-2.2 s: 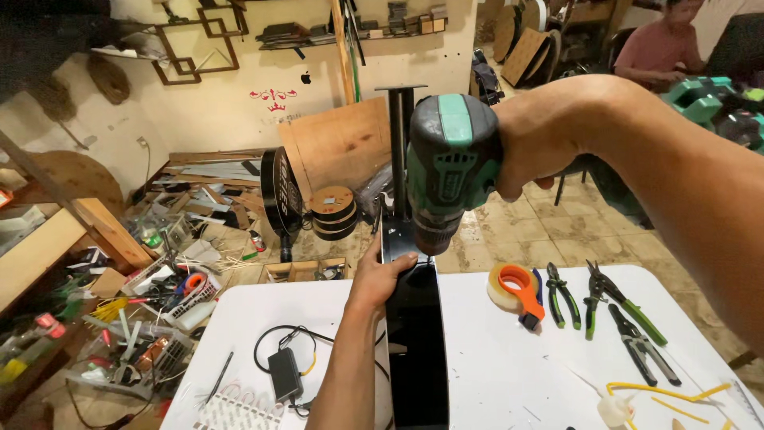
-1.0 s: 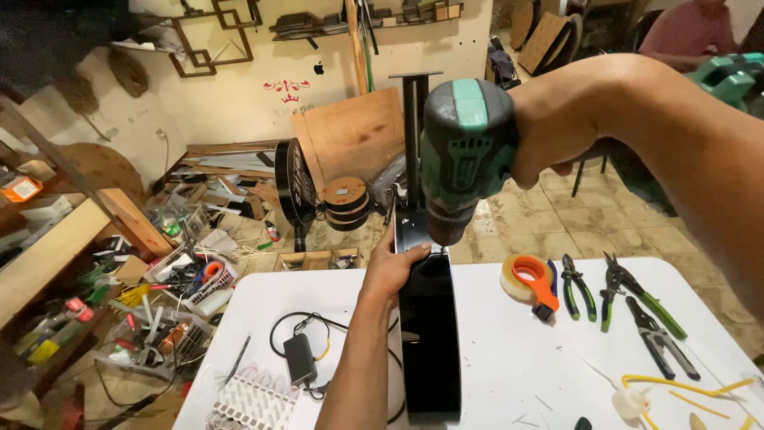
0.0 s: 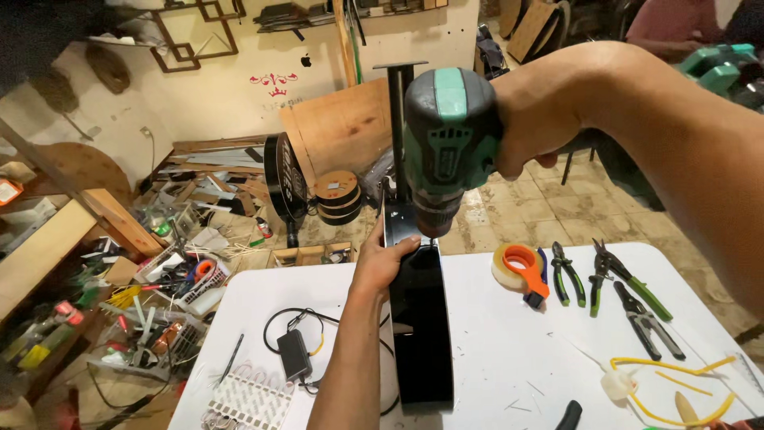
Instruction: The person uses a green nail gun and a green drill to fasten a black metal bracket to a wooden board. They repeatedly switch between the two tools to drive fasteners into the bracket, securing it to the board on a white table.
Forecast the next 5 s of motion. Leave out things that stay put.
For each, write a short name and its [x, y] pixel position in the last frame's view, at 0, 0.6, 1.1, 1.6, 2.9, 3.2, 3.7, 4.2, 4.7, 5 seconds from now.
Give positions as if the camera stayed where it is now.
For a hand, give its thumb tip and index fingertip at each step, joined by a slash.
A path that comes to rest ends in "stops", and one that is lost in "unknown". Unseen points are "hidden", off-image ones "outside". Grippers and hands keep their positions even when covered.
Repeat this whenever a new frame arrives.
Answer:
green cordless drill: [451, 137] [449, 140] [449, 138] [451, 140] [446, 157] [457, 150] [566, 97] [555, 296] [506, 330] [511, 334]
left hand: [420, 238]/[400, 210] [419, 239]/[403, 214] [420, 238]/[390, 212] [419, 239]/[387, 213] [418, 244]/[396, 214] [420, 243]/[396, 215] [416, 247]/[393, 221] [417, 247]/[384, 217] [466, 293]/[454, 255] [467, 293]/[438, 262]
right hand: [517, 168]/[504, 169] [517, 167]/[509, 165] [514, 170]/[502, 166] [514, 170]/[504, 169] [506, 186]/[494, 182] [515, 181]/[493, 169] [585, 160]/[562, 131] [540, 309]/[551, 297] [496, 343]/[506, 346] [497, 348]/[506, 350]

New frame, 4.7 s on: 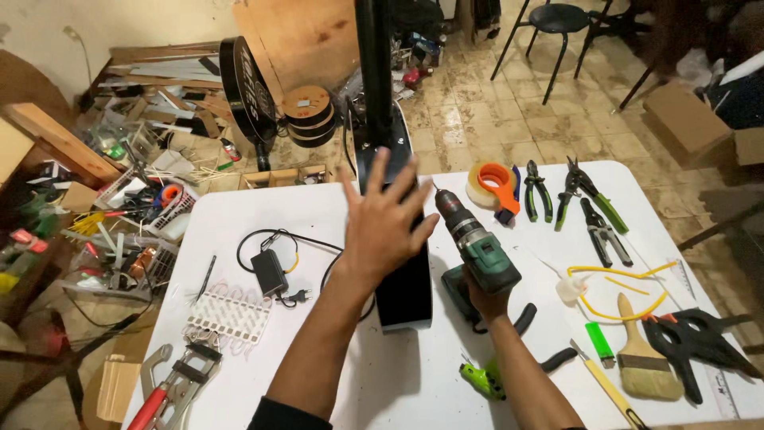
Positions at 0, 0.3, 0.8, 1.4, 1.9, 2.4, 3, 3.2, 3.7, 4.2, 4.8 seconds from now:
lime green rivet gun with black handles: [495, 376] [495, 376] [495, 376] [495, 376] [495, 376] [495, 376] [495, 376] [495, 376] [496, 368] [490, 363] [521, 319]
left hand: [439, 217]/[429, 177] [440, 217]/[410, 184] [429, 220]/[419, 187] [431, 225]/[414, 187] [433, 220]/[406, 192] [435, 222]/[412, 184] [421, 244]/[395, 186] [422, 247]/[395, 191] [422, 245]/[396, 198] [429, 248]/[393, 202] [448, 258]/[394, 196]
right hand: [466, 263]/[476, 266] [467, 268]/[475, 270] [469, 271]/[477, 269] [466, 271]/[479, 277] [466, 271]/[478, 268] [475, 287]/[483, 275] [486, 310]/[489, 289] [503, 350]/[493, 327] [493, 359]/[483, 355] [498, 351]/[478, 330] [490, 324]/[500, 256]

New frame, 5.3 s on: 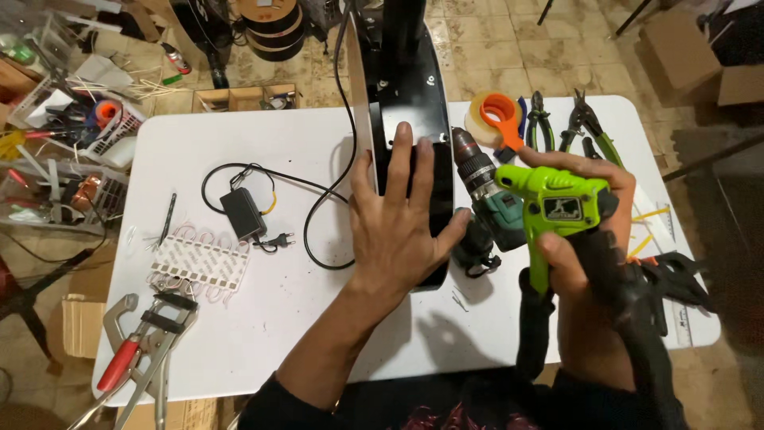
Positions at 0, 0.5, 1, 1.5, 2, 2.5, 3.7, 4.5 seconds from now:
lime green rivet gun with black handles: [579, 245] [512, 339] [479, 322] [482, 316] [559, 271] [519, 171] [503, 166] [500, 170]
right hand: [547, 243]/[579, 175] [495, 314]/[488, 300] [473, 295]/[469, 293] [480, 303]/[472, 296] [525, 252]/[518, 248] [470, 129]/[470, 124] [445, 126]/[450, 119] [438, 126]/[440, 121]

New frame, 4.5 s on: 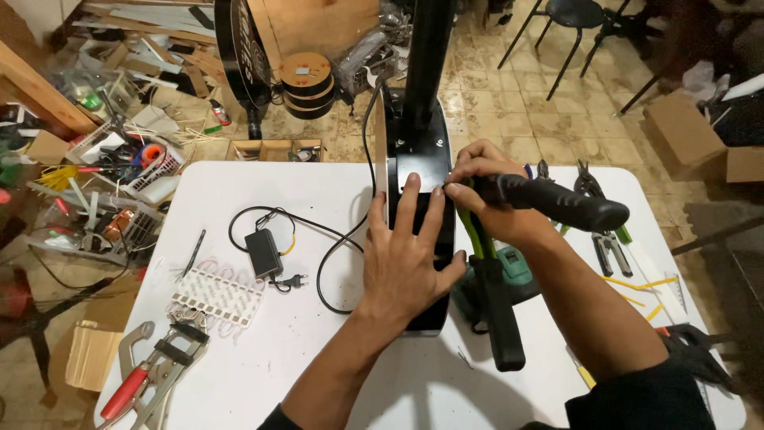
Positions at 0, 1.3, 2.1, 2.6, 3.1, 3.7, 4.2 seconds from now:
lime green rivet gun with black handles: [501, 227] [576, 201] [540, 205] [524, 206] [529, 216] [538, 233] [538, 241]
left hand: [462, 252]/[441, 192] [469, 250]/[445, 189] [477, 248]/[444, 189] [478, 250]/[444, 188] [481, 279]/[485, 266] [496, 202]/[490, 157] [452, 172]/[501, 162]
right hand: [447, 186]/[449, 182] [523, 143]/[526, 127] [472, 152]/[472, 141] [460, 164]/[452, 153] [462, 169]/[453, 156] [456, 177]/[453, 162] [549, 236]/[516, 118]

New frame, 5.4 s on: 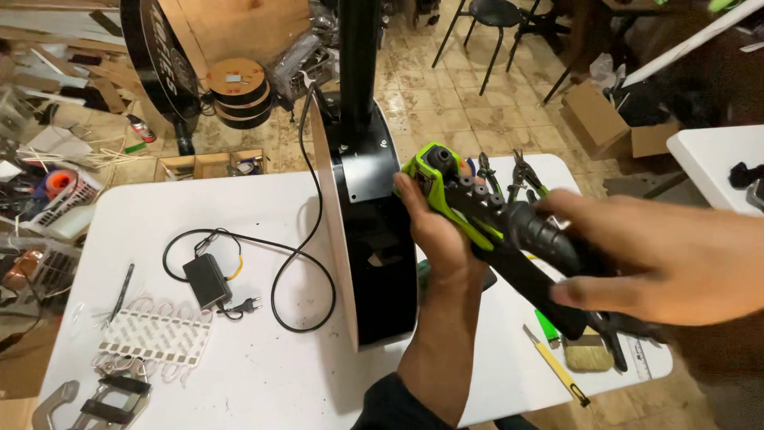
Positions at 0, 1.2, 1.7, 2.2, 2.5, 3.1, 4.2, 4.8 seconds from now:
lime green rivet gun with black handles: [495, 227] [484, 219] [497, 202] [501, 216] [500, 222] stops
left hand: [395, 180]/[444, 163] [393, 183]/[421, 156] [393, 184]/[422, 160] [393, 183]/[441, 160] [392, 187]/[445, 168] [391, 183]/[446, 166] [397, 182]/[448, 164] [397, 183]/[455, 165]
right hand: [568, 302]/[546, 240] [537, 311]/[565, 287] [698, 219]/[640, 124] [576, 288]/[542, 267] [595, 327]/[595, 297] [584, 283]/[566, 227] [574, 330]/[564, 286] [545, 290]/[539, 276]

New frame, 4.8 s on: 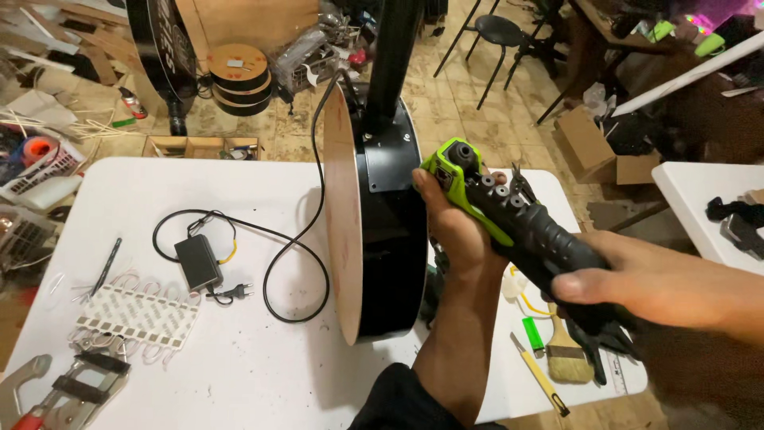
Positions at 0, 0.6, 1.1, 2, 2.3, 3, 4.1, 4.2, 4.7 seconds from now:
lime green rivet gun with black handles: [511, 221] [507, 221] [510, 203] [455, 262] [448, 259] [585, 295] [480, 393] [473, 385] [459, 361]
round black sign box with metal bracket: [380, 211] [380, 211] [373, 199] [383, 194] [382, 191] [386, 207] [368, 204] [366, 202] [379, 196]
left hand: [415, 175]/[475, 163] [423, 177]/[477, 172] [445, 217]/[390, 172] [434, 279]/[440, 235] [438, 270]/[438, 209] [461, 280]/[420, 208] [435, 252]/[410, 224] [434, 251]/[408, 223] [439, 256]/[410, 226]
right hand: [556, 290]/[547, 278] [532, 304]/[556, 290] [531, 296]/[538, 291] [558, 363]/[490, 268] [452, 335]/[503, 266] [604, 279]/[573, 250] [461, 364]/[458, 344] [461, 363]/[459, 344] [463, 342]/[459, 337]

